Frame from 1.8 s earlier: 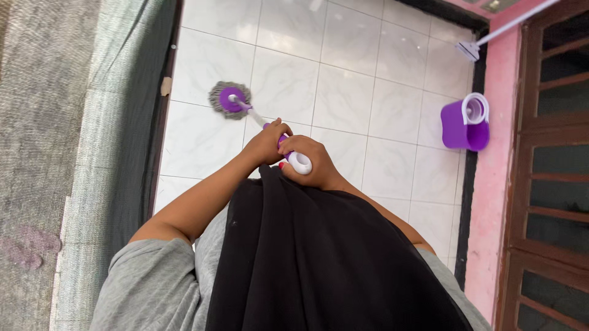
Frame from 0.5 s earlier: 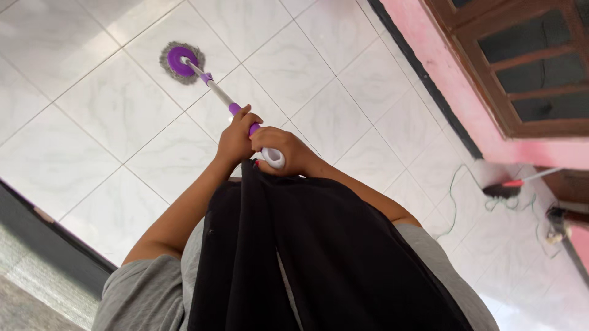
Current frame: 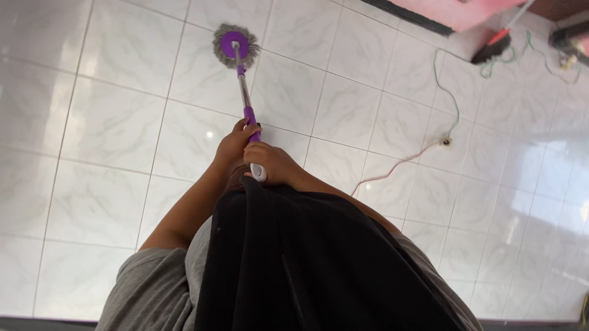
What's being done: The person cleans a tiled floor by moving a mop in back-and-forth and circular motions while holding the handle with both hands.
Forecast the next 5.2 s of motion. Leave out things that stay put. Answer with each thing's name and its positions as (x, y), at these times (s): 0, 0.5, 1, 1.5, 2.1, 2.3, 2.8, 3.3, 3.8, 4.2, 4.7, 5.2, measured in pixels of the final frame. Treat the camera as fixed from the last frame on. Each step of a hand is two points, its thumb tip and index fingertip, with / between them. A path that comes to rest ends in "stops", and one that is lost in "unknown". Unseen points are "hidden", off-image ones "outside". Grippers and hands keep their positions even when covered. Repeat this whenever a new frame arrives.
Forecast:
purple spin mop: (244, 90) (311, 101) (375, 88) (402, 78) (341, 51) (325, 56) (241, 36) (129, 82) (77, 156) (112, 186) (105, 208) (110, 223)
left hand: (260, 146)/(260, 128) (312, 144)/(316, 132) (360, 134)/(367, 124) (394, 129)/(399, 120) (362, 96)/(357, 87) (352, 103)/(350, 92) (297, 73)/(286, 66) (208, 91)/(197, 90) (153, 127)/(143, 127) (173, 134)/(163, 133) (151, 155)/(143, 158) (145, 178)/(141, 184)
right hand: (244, 178)/(248, 164) (313, 159)/(318, 151) (364, 145)/(373, 135) (408, 152)/(420, 129) (369, 111)/(373, 90) (377, 118)/(375, 95) (310, 96)/(301, 68) (224, 120)/(200, 101) (174, 157)/(146, 155) (194, 146)/(166, 151) (164, 171)/(132, 177) (176, 193)/(157, 206)

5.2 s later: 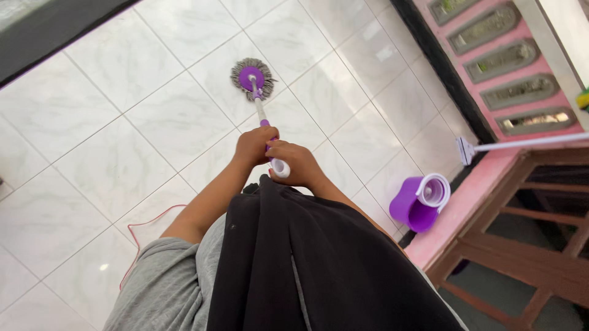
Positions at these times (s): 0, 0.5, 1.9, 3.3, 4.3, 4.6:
purple spin mop: (260, 110) (286, 111) (172, 55) outside (275, 93) (282, 130)
left hand: (276, 145)/(273, 140) (329, 132)/(323, 127) (200, 97)/(204, 87) outside (242, 97)/(273, 89) (257, 147)/(268, 148)
right hand: (269, 172)/(267, 155) (341, 145)/(337, 130) (165, 105)/(167, 88) (170, 36)/(183, 21) (234, 104)/(245, 103) (248, 141)/(257, 144)

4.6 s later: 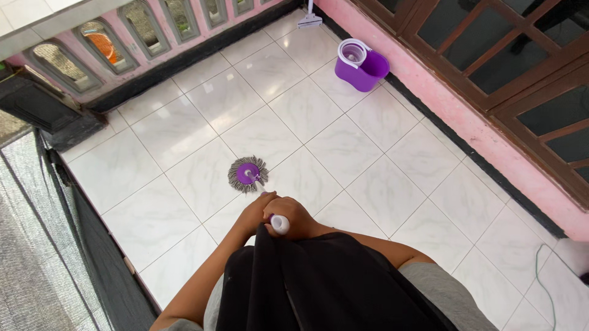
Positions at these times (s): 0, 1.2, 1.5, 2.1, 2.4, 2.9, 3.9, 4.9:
purple spin mop: (260, 188) (404, 175) (400, 161) (424, 148) (437, 137) (438, 131) (344, 146) (328, 183)
left hand: (277, 207)/(280, 195) (427, 215)/(425, 203) (429, 205)/(423, 191) (437, 187)/(441, 177) (450, 180)/(450, 172) (447, 170)/(448, 161) (378, 166)/(373, 160) (361, 169)/(351, 165)
right hand: (266, 227)/(270, 219) (446, 215)/(450, 201) (452, 212)/(456, 199) (458, 181)/(468, 167) (470, 181)/(481, 166) (462, 178)/(465, 161) (404, 176)/(395, 165) (392, 162)/(378, 158)

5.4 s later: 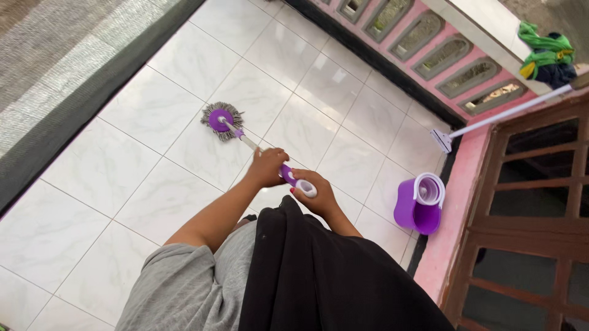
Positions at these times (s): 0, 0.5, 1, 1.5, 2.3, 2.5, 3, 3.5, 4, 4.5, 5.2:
purple spin mop: (250, 144) (291, 179) (276, 157) (277, 160) (244, 207) (240, 223) (213, 212) (163, 221) (128, 189) (178, 190) (229, 230)
left hand: (289, 178)/(286, 160) (332, 214)/(330, 205) (310, 193)/(306, 187) (310, 197)/(308, 189) (283, 237)/(281, 232) (275, 248)/(272, 243) (239, 241)/(237, 236) (217, 241)/(211, 241) (179, 223)/(177, 218) (186, 232)/(190, 225) (208, 261)/(218, 253)
right hand: (293, 190)/(293, 176) (336, 216)/(339, 213) (315, 208)/(313, 198) (316, 209)/(317, 204) (292, 262)/(289, 252) (276, 282)/(274, 277) (232, 287)/(231, 275) (214, 284)/(206, 278) (156, 258)/(153, 248) (150, 248)/(157, 238) (179, 271)/(192, 266)

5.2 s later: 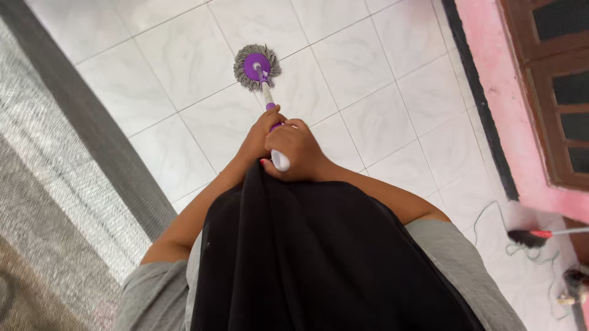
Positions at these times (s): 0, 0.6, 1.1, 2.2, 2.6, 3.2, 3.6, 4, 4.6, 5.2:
purple spin mop: (267, 95) (327, 127) (352, 157) (420, 179) (479, 228) (508, 206) (513, 212) (486, 193) (420, 177) (370, 149)
left hand: (286, 134)/(287, 122) (346, 178)/(348, 164) (338, 198)/(345, 191) (386, 216)/(395, 211) (443, 255)/(453, 252) (474, 238)/(480, 231) (483, 241)/(492, 233) (468, 223)/(471, 213) (434, 213)/(433, 197) (383, 179)/(380, 170)
right hand: (265, 160)/(267, 147) (355, 198)/(357, 187) (349, 213)/(360, 206) (397, 238)/(410, 230) (467, 276)/(478, 272) (487, 259)/(503, 251) (495, 258)/(509, 250) (488, 248)/(498, 232) (450, 231)/(454, 218) (387, 201)/(388, 186)

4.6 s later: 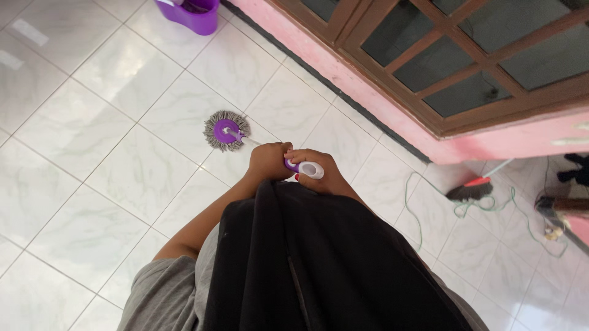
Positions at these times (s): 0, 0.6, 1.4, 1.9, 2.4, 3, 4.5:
purple spin mop: (252, 143) (197, 143) (179, 148) (228, 148) (237, 131) (284, 152) (310, 125)
left hand: (296, 168)/(290, 155) (236, 163)/(231, 157) (232, 166)/(225, 159) (270, 171)/(268, 161) (266, 161)/(264, 153) (298, 182)/(298, 170) (323, 169)/(324, 159)
right hand: (300, 176)/(292, 163) (232, 181)/(222, 166) (227, 183)/(217, 170) (261, 187)/(255, 175) (268, 180)/(262, 166) (292, 197)/(292, 183) (326, 197)/(326, 179)

